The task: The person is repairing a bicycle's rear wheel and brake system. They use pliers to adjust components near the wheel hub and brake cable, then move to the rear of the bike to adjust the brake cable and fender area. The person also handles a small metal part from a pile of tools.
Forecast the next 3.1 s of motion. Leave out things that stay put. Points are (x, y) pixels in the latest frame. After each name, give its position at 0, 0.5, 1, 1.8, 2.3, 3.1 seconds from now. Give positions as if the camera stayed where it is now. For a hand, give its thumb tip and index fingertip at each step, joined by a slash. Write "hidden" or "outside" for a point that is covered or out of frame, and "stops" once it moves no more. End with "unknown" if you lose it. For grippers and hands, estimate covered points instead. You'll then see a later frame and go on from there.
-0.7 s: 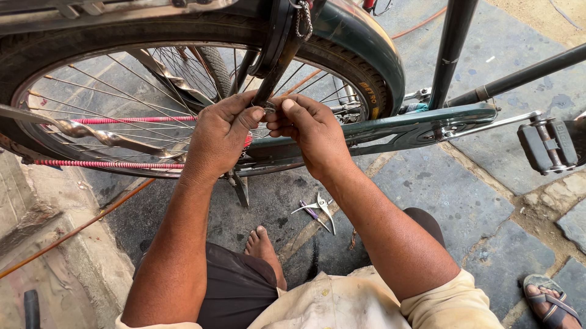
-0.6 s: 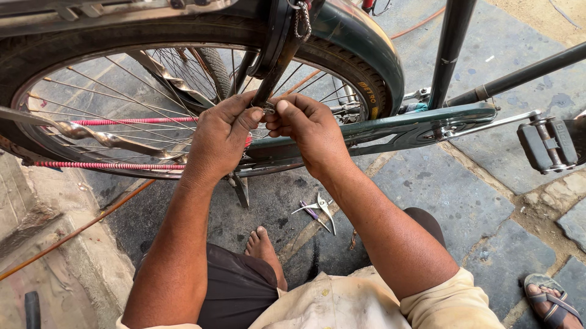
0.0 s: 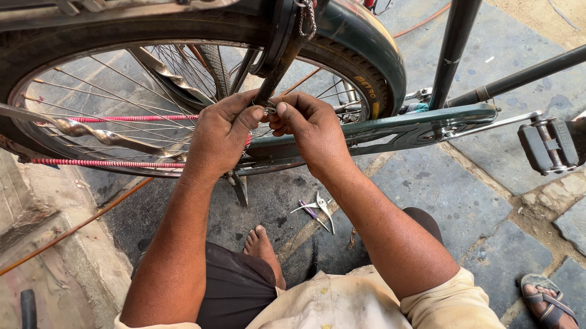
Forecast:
small metal clamp: (270, 110) (263, 109) (259, 104) (260, 108) (263, 106) hidden
left hand: (264, 108)/(266, 95) (280, 125)/(269, 93) (263, 110)/(263, 96) (260, 109)/(260, 95) (268, 111)/(260, 97) (233, 136)/(216, 110)
right hand: (279, 104)/(272, 107) (277, 113)/(275, 107) (279, 103)/(277, 102) (271, 109)/(270, 107) (278, 113)/(276, 109) (287, 88)/(272, 82)

